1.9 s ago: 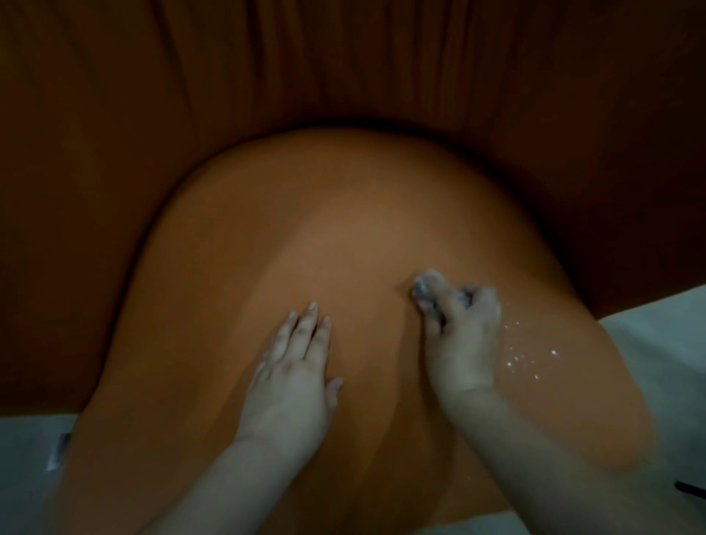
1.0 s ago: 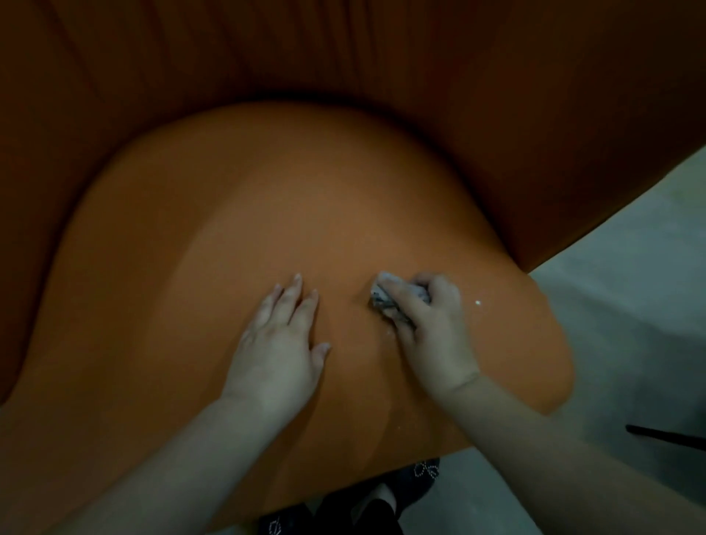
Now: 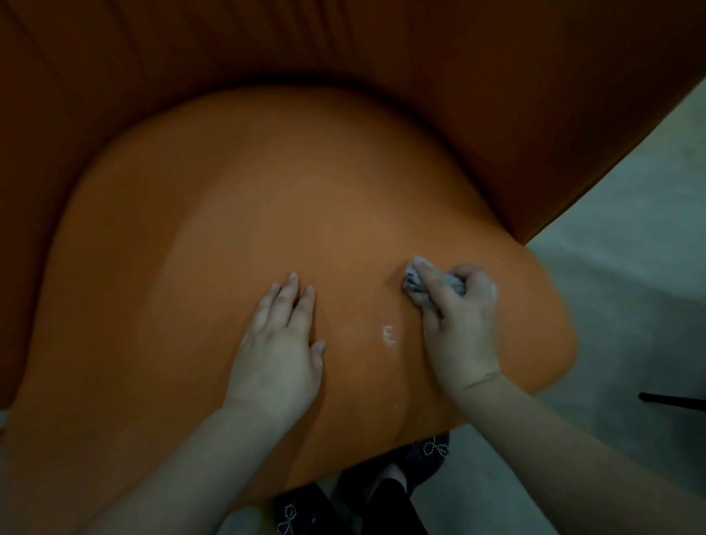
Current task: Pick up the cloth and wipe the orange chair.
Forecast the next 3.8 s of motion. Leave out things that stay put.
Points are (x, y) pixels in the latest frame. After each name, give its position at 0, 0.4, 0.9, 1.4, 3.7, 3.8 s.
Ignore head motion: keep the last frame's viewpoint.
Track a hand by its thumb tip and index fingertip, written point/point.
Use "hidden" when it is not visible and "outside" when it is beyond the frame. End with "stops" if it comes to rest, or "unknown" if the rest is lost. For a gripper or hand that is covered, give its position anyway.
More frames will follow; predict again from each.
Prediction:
crumpled gray cloth: (425, 283) (401, 286) (392, 300) (404, 333) (427, 138) (416, 126)
left hand: (322, 328)/(306, 271) (296, 354)/(283, 297) (279, 371)/(262, 311) (290, 372)/(274, 313) unknown
right hand: (425, 298)/(421, 261) (397, 305)/(394, 264) (388, 315)/(386, 277) (404, 353)/(400, 310) (425, 142)/(432, 125) (409, 127)/(415, 113)

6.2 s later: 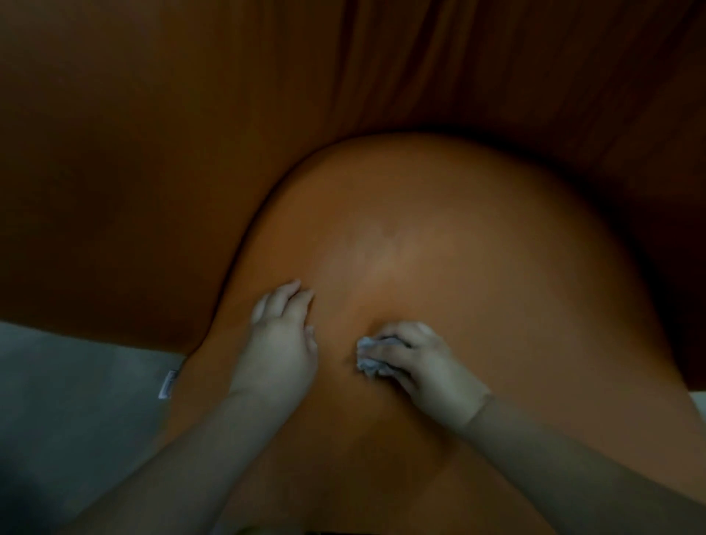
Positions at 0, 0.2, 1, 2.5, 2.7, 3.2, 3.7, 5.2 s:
crumpled gray cloth: hidden (439, 297) hidden hidden hidden outside outside outside

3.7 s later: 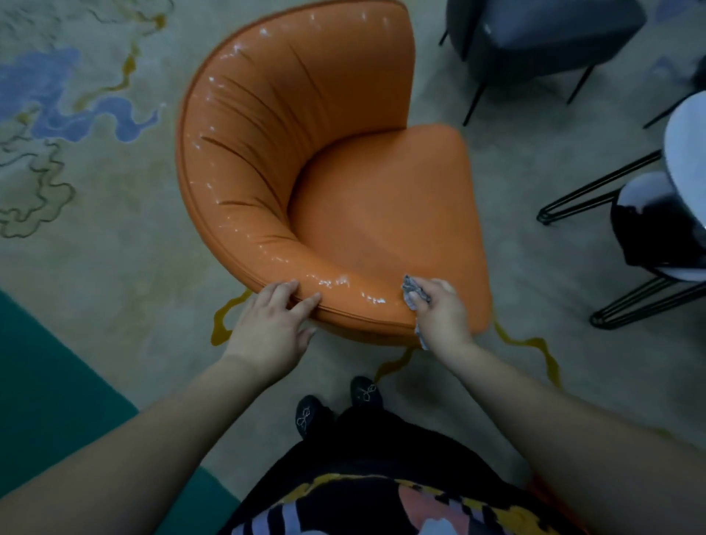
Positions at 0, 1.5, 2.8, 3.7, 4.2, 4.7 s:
crumpled gray cloth: (415, 295) (347, 274) (305, 270) (281, 267) (259, 245) (218, 210)
left hand: (313, 331)/(313, 294) (276, 325)/(287, 292) (224, 254)/(196, 245) (224, 256)/(196, 243) stops
right hand: (414, 293)/(409, 279) (344, 273)/(336, 259) (306, 273)/(288, 257) (279, 271)/(262, 256) (255, 244)/(239, 227) (213, 213)/(200, 198)

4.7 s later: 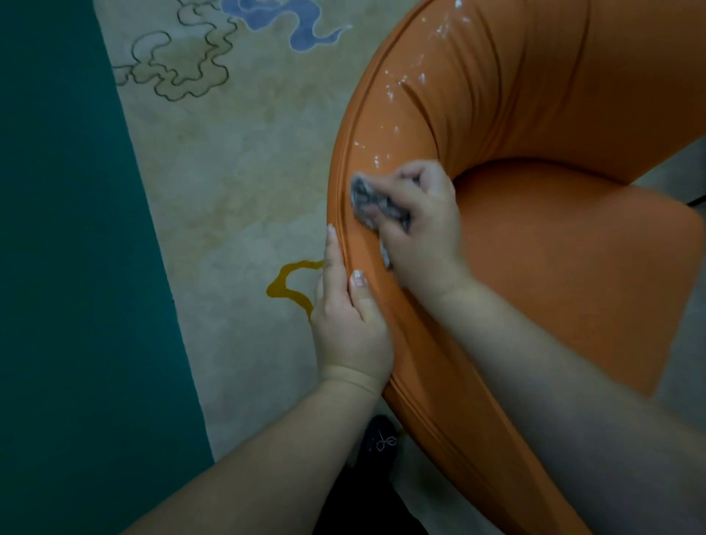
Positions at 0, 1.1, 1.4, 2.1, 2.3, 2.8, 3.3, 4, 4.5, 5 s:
crumpled gray cloth: (375, 204) (387, 238) (396, 214) (405, 128) (390, 120) (380, 107) (401, 82) (416, 88) (439, 49) (457, 26)
left hand: (352, 274)/(325, 230) (355, 274)/(328, 227) (360, 258)/(328, 214) (359, 155)/(331, 128) (349, 162)/(331, 130) (355, 166)/(337, 145) (359, 127)/(344, 101) (377, 73)/(368, 55) (402, 62)/(400, 11) (404, 69)/(403, 20)
right hand: (366, 206)/(362, 175) (381, 238)/(376, 208) (391, 214)/(392, 186) (393, 130)/(400, 86) (383, 117)/(379, 83) (373, 104)/(368, 82) (396, 80)/(404, 45) (404, 80)/(420, 55) (432, 46)/(450, 13) (448, 26)/(461, 1)

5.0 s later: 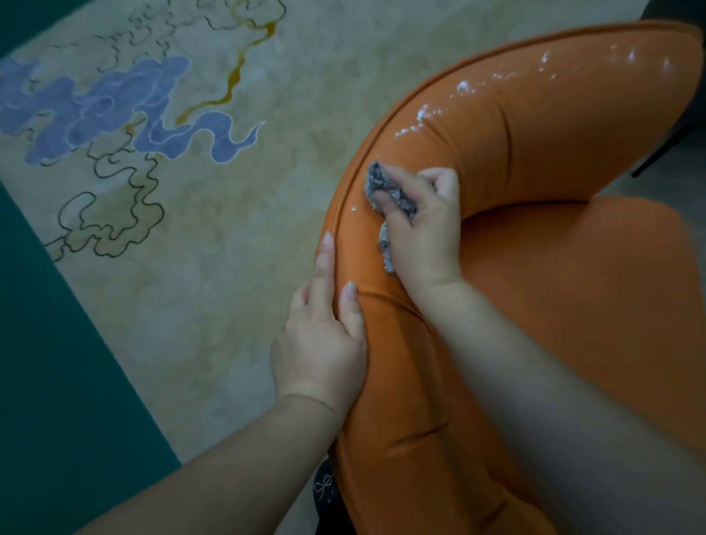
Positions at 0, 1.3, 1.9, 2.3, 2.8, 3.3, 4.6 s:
crumpled gray cloth: (387, 194) (364, 175) (362, 266) (381, 256) (401, 279) (401, 260) (423, 126)
left hand: (357, 288)/(333, 231) (354, 292)/(332, 231) (341, 289)/(320, 238) (336, 289)/(318, 238) (345, 285)/(327, 223) (350, 215)/(347, 156) (421, 109)/(460, 86)
right hand: (378, 198)/(380, 170) (357, 174)/(348, 144) (353, 267)/(342, 238) (380, 263)/(378, 232) (393, 279)/(398, 254) (395, 252)/(414, 230) (422, 125)/(452, 103)

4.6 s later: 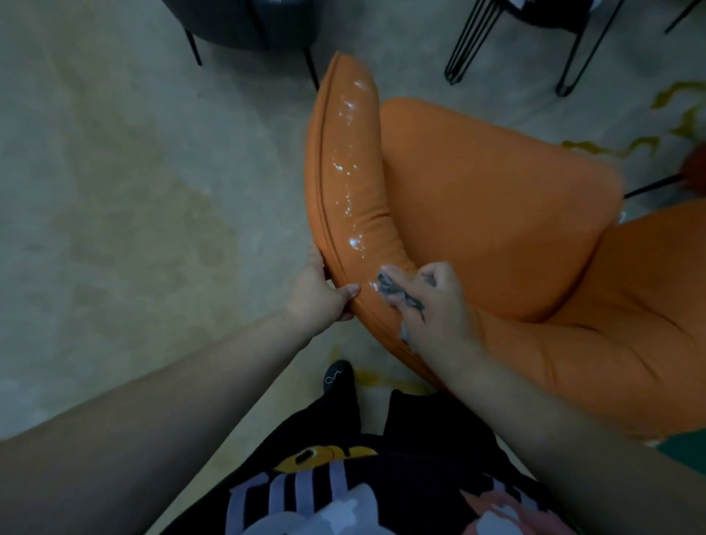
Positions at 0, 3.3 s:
crumpled gray cloth: (398, 295) (328, 173)
left hand: (356, 284)/(333, 241) (320, 207)/(295, 194)
right hand: (393, 294)/(385, 264) (324, 168)/(310, 161)

